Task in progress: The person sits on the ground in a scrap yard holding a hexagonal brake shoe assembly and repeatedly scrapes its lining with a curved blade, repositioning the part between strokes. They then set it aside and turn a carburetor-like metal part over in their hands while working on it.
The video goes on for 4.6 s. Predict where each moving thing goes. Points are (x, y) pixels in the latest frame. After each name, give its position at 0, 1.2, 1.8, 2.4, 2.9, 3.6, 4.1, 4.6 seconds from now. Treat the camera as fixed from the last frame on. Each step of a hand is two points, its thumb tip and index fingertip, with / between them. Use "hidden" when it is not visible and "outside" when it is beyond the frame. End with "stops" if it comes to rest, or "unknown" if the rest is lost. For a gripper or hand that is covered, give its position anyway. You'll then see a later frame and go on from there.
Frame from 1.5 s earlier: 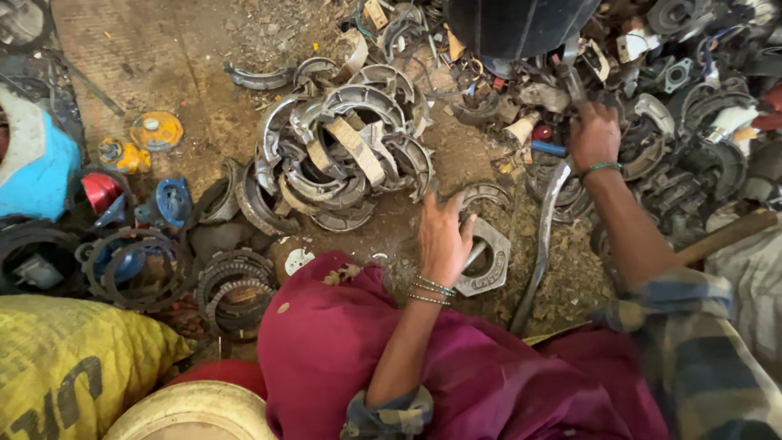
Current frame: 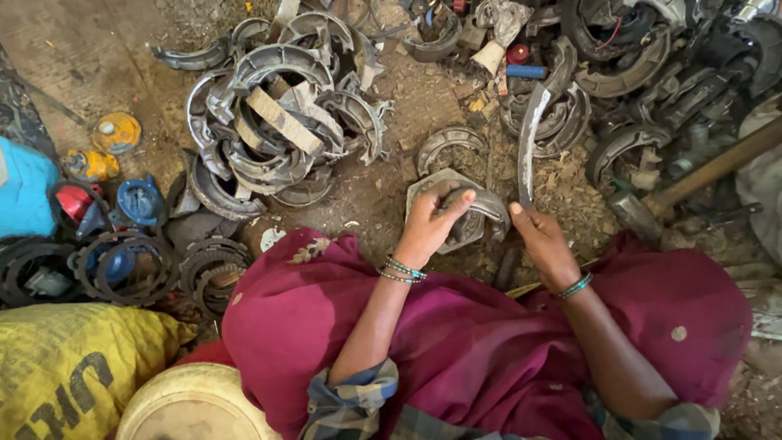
curved metal brake shoe: (484, 203) (463, 193) (464, 191) (464, 191) (457, 186) (464, 192) stops
left hand: (470, 197)/(469, 197) (470, 214)/(462, 191) (471, 225)/(463, 211) (465, 200)/(454, 199) (448, 184)/(443, 186) (430, 243)/(468, 232) (425, 243)/(465, 232) (431, 251)/(474, 242)
right hand: (514, 209)/(496, 217) (487, 215)/(491, 201) (482, 218)/(491, 212) (475, 215)/(485, 219) (476, 195)/(482, 197) (473, 209)/(465, 230) (475, 206)/(449, 221) (481, 203)/(447, 220)

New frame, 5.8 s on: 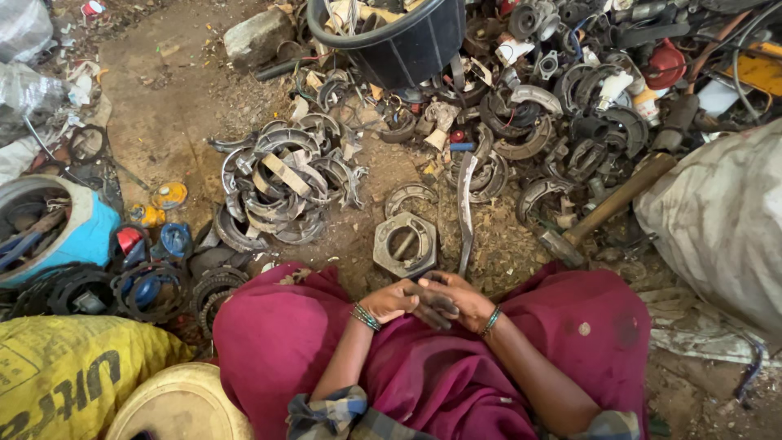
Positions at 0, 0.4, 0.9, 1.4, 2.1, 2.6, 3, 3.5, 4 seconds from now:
left hand: (414, 302)/(441, 305) (422, 302)/(449, 300) (426, 302)/(450, 307) (440, 293)/(443, 304) (427, 286)/(439, 295) (404, 310)/(420, 313) (405, 322)/(420, 325) (408, 319)/(421, 320) (414, 287)/(427, 295)
right hand: (425, 281)/(421, 283) (431, 274)/(424, 282) (437, 279)/(438, 298) (446, 282)/(447, 300) (579, 148)/(583, 146) (628, 64)/(645, 57) (636, 62)/(642, 59) (650, 59)/(666, 48) (674, 145)/(679, 155)

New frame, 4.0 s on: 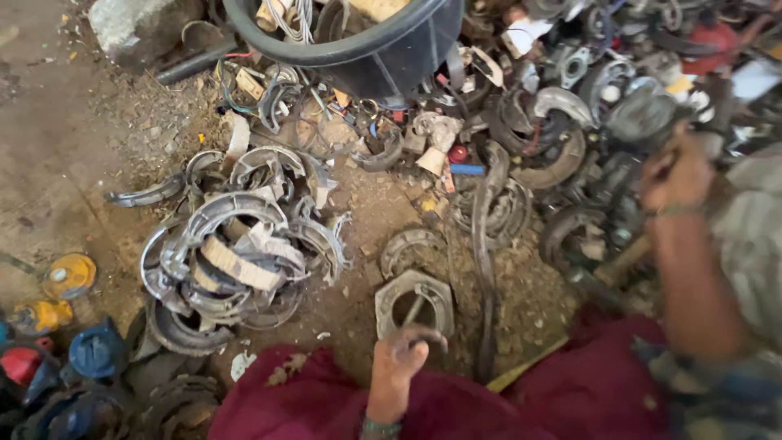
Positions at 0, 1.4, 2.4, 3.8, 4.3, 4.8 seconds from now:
metal carburetor body: (644, 115) (510, 319) (485, 298) (458, 299) (482, 298) (489, 286)
left hand: (424, 343)/(437, 342) (494, 363)/(488, 300) (496, 338)/(474, 291) (411, 292)/(435, 288) (438, 297)/(459, 286) (457, 308)/(460, 280)
right hand: (678, 124)/(683, 136) (545, 304)/(535, 290) (518, 284)/(517, 296) (523, 313)/(501, 280) (506, 293)/(500, 284) (507, 289)/(503, 285)

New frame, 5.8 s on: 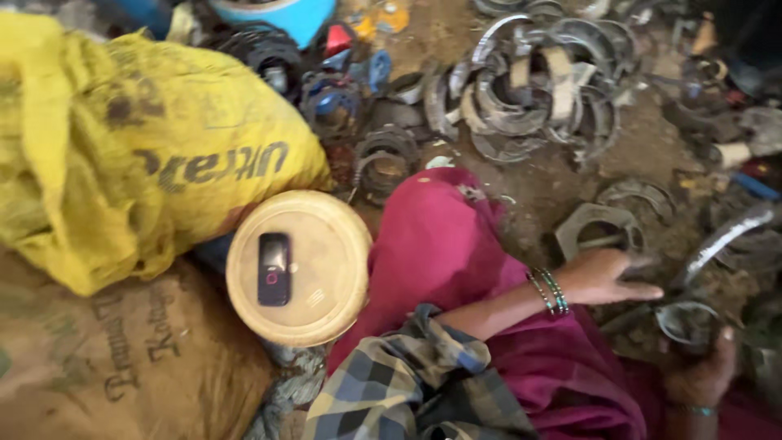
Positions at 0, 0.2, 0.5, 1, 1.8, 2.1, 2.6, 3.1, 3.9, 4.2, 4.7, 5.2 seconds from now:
metal carburetor body: (687, 325) (719, 330) (741, 347) (665, 347) (641, 302) (636, 305) (608, 299) (597, 308) (596, 306) (597, 307) (603, 316) (633, 324)
grey domed carburetor bowl: (275, 78) (275, 78) hidden hidden outside (572, 116) (614, 260) (610, 290) (604, 285) (601, 284) (604, 296) (654, 319)
left hand: (662, 298)/(664, 257) (575, 194)/(571, 155) (329, 60)/(323, 59) (264, 90)/(243, 77) (281, 0)/outside (517, 96)/(554, 98) (604, 278)/(626, 234) (601, 315)/(640, 273) (598, 312)/(628, 266) (597, 310)/(625, 264) (601, 325)/(644, 258) (619, 321)/(650, 289)
right hand: (731, 331)/(704, 317) (727, 337)/(718, 321) (773, 355)/(732, 335) (711, 365)/(686, 343) (690, 323)/(667, 304) (686, 323)/(661, 301) (658, 316)/(623, 293) (642, 308)/(613, 296) (639, 307)/(613, 299) (639, 309)/(613, 301) (646, 313)/(620, 300) (669, 335)/(629, 310)

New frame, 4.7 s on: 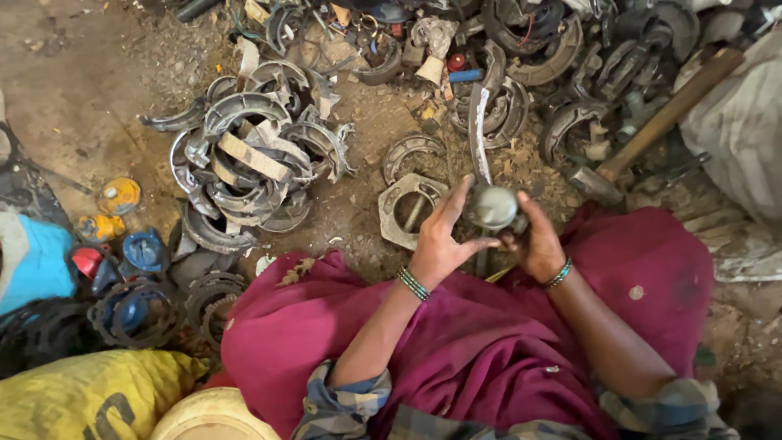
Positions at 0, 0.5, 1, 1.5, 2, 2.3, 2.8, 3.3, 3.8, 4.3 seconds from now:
metal carburetor body: (505, 222) (520, 215) (520, 226) (518, 226) (524, 222) (526, 222) (527, 245) (524, 248) (532, 258) (530, 248)
grey domed carburetor bowl: (494, 207) (530, 195) (524, 205) (519, 205) (517, 204) (505, 222) (495, 253) (488, 261) (514, 294) (519, 285)
left hand: (497, 245)/(469, 178) (501, 233)/(492, 195) (502, 231)/(504, 215) (498, 227)/(489, 207) (490, 219)/(484, 201) (479, 223)/(482, 209) (475, 237)/(484, 225) (468, 244)/(474, 230) (480, 272)/(493, 262) (486, 269)/(494, 251)
right hand: (524, 195)/(504, 199) (554, 191)/(516, 200) (542, 195)/(509, 206) (546, 196)/(512, 208) (553, 195)/(521, 199) (540, 219)/(545, 205) (519, 267)/(541, 225) (556, 241)/(521, 226) (538, 298)/(569, 228) (555, 296)/(553, 218)

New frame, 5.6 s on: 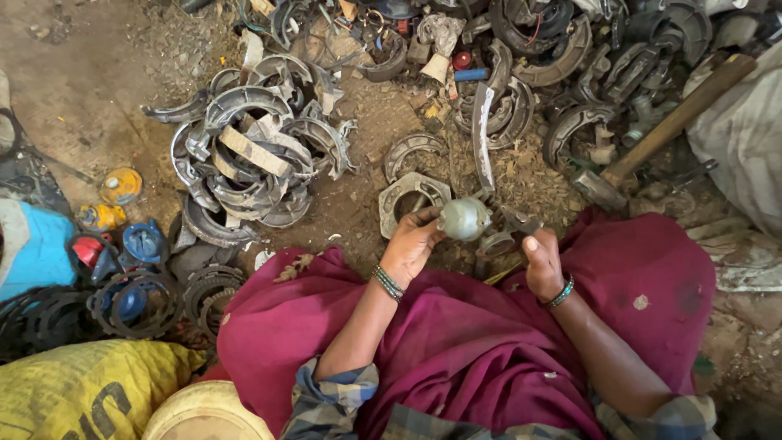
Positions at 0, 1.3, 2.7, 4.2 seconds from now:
metal carburetor body: (491, 220) (505, 229) (522, 232) (514, 232)
grey domed carburetor bowl: (463, 219) (488, 218) (511, 217) (505, 211)
left hand: (441, 218)/(448, 211) (460, 221)/(461, 210) (473, 229)/(476, 215) (472, 242)/(525, 239)
right hand: (527, 238)/(505, 225) (522, 225)/(499, 224) (546, 211)/(510, 207) (538, 208)/(511, 213)

